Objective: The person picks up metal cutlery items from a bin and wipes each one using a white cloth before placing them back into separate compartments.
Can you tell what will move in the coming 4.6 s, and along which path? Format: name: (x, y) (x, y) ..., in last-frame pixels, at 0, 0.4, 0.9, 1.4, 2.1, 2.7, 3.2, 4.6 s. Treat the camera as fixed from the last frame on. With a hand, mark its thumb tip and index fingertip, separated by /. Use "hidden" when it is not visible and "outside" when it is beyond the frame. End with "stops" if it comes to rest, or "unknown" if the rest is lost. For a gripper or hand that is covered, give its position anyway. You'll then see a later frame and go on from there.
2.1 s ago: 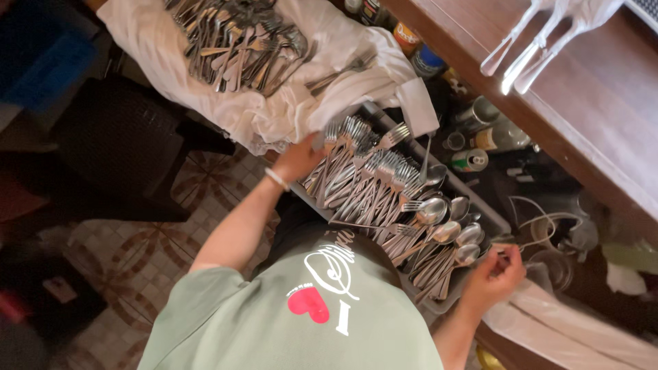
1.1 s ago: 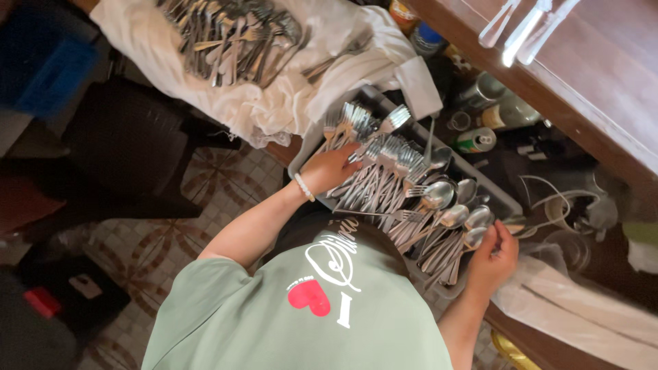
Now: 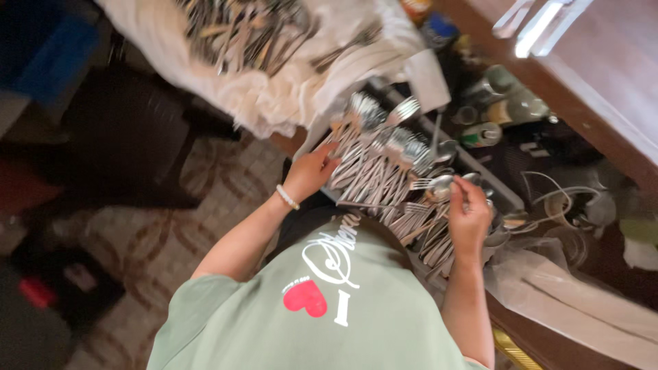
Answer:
white paper napkins: (427, 79) (427, 79) (427, 79) (427, 70) (459, 81) (454, 126) (444, 104) (466, 144)
left hand: (340, 163)/(338, 146) (364, 138)/(363, 120) (405, 166)/(410, 152) (374, 150)/(375, 136) (398, 130)/(402, 117) (432, 130)/(439, 118) (432, 127)/(440, 95) (369, 29)/(361, 14)
right hand: (454, 186)/(457, 179) (507, 188)/(514, 181) (442, 92)/(446, 84) (429, 73)/(431, 74) (490, 100)/(488, 96) (459, 146)/(456, 140) (437, 124)/(437, 118) (479, 151)/(478, 147)

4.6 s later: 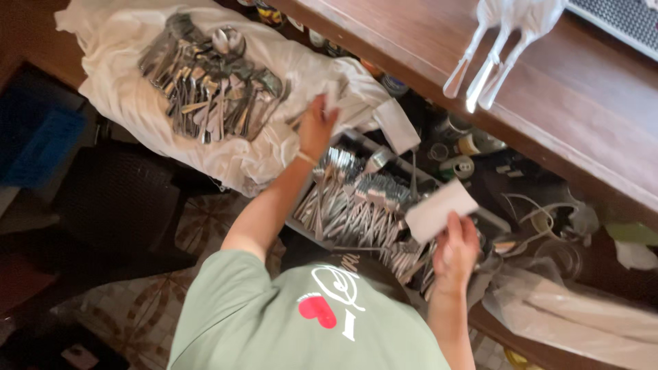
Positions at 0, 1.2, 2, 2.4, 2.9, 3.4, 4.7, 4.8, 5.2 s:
white paper napkins: (440, 211) (442, 206) (414, 205) (449, 211) (438, 195) (406, 180) (368, 158) (393, 163) (404, 178)
left hand: (335, 110)/(327, 99) (423, 207)/(421, 200) (401, 194)/(397, 189) (395, 189)/(390, 186) (395, 172)/(388, 167) (399, 194)/(404, 178) (387, 184)/(387, 160) (406, 188)/(409, 165) (391, 174)/(407, 167)
right hand: (454, 215)/(453, 209) (445, 210)/(440, 202) (437, 202)/(427, 193) (473, 212)/(462, 201) (461, 188)/(447, 192) (412, 185)/(410, 185) (454, 170)/(452, 177) (422, 181)/(424, 188) (406, 191)/(408, 181)

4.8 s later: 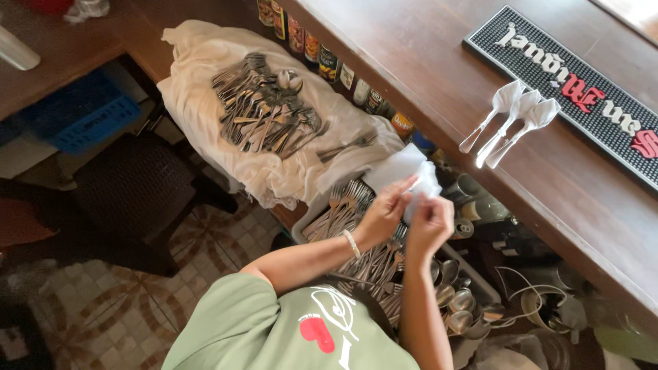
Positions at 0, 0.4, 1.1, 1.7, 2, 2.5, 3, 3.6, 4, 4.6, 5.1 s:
white paper napkins: (403, 173) (409, 188) (405, 192) (408, 191) (408, 193) (413, 193) (411, 200) (404, 203) (390, 197) (404, 191) (408, 192)
left hand: (409, 196)/(416, 177) (398, 186)/(412, 185) (395, 184)/(411, 183) (401, 190)/(405, 186) (397, 187)/(403, 187) (400, 193)/(406, 194) (393, 187)/(407, 186) (397, 191)/(408, 185) (377, 178)/(385, 175) (398, 188)/(408, 182) (409, 200)/(411, 186)
right hand: (423, 197)/(423, 204) (408, 199)/(412, 193) (414, 200)/(411, 196) (418, 197)/(414, 197) (417, 198)/(414, 197) (411, 199)/(416, 197) (422, 204)/(417, 207) (416, 207)/(411, 209) (434, 199)/(429, 200) (411, 202)/(413, 198) (416, 202)/(418, 199)

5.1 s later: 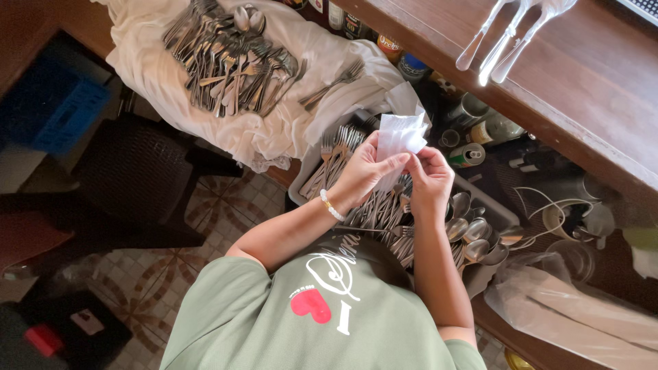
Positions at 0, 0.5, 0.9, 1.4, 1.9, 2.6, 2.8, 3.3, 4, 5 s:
white paper napkins: (399, 144) (401, 145) (400, 150) (391, 163) (388, 161) (325, 116) (302, 93) (291, 93) (312, 115) (316, 136)
single white paper napkin: hidden hidden hidden (413, 162) (411, 159) (404, 100) (390, 86) (398, 84) (404, 102) (404, 102)
left hand: (401, 153)/(401, 136) (396, 150)/(401, 146) (390, 146)/(400, 137) (383, 141)/(395, 136) (388, 153)/(397, 141) (311, 109)/(312, 101) (288, 90)/(287, 81) (266, 94)/(263, 89) (310, 116)/(310, 108) (326, 129)/(330, 113)
right hand: (410, 153)/(412, 148) (401, 157)/(413, 147) (419, 152)/(414, 152) (410, 162)/(409, 161) (404, 162)/(406, 163) (422, 96)/(424, 94) (398, 83)/(403, 82) (416, 77)/(418, 67) (384, 126)/(398, 128) (459, 204)/(460, 208)

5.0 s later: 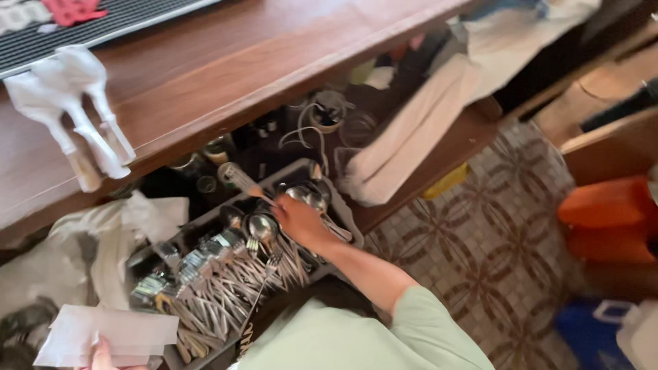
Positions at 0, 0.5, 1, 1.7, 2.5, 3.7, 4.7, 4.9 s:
white paper napkins: (108, 335) (112, 297) (119, 318) (142, 290) (149, 295) (173, 276) (184, 273) (184, 282)
metal fork: (250, 186) (347, 193) (326, 201) (296, 212) (295, 206) (310, 211) (228, 262) (225, 270)
metal spoon: hidden hidden hidden hidden (307, 205) (299, 207) (223, 261) (220, 271)
left hand: (106, 320)/(93, 305) (118, 307)/(103, 288) (127, 324)/(115, 306) (132, 303)/(119, 287) (145, 302)/(140, 291) (172, 275)/(171, 265) (185, 276)/(186, 262) (172, 285)/(177, 272)
right hand: (276, 212)/(282, 210) (356, 212)/(355, 212) (329, 239)/(328, 237) (304, 227)/(302, 227) (305, 221)/(307, 214) (311, 210)/(311, 207) (242, 264)/(247, 265) (241, 271)/(245, 272)

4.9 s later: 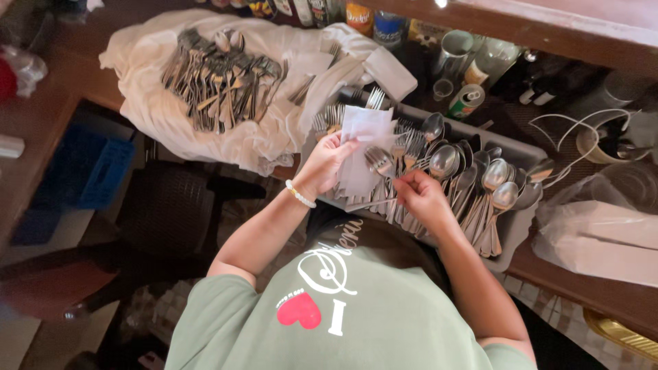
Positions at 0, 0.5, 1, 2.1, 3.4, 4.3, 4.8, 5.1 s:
white paper napkins: (364, 147) (363, 148) (363, 154) (363, 151) (386, 149) (401, 140) (413, 149) (411, 150)
metal fork: (388, 170) (387, 161) (384, 164) (409, 190) (429, 140) (445, 132) (456, 153) (454, 152)
metal spoon: (385, 166) (384, 158) (381, 161) (409, 194) (429, 142) (445, 134) (456, 156) (455, 157)
left hand: (358, 141)/(367, 137) (343, 126)/(363, 133) (358, 140)/(372, 135) (353, 159)/(366, 152) (365, 137)/(378, 127) (378, 141)/(389, 133) (383, 151)/(399, 139) (382, 150)/(395, 136)
right hand: (397, 181)/(398, 185) (394, 174)/(396, 177) (391, 177)/(394, 179) (408, 166)/(410, 127) (431, 145)/(442, 121) (384, 178)/(379, 148) (390, 151)/(390, 149) (399, 161)/(396, 139)

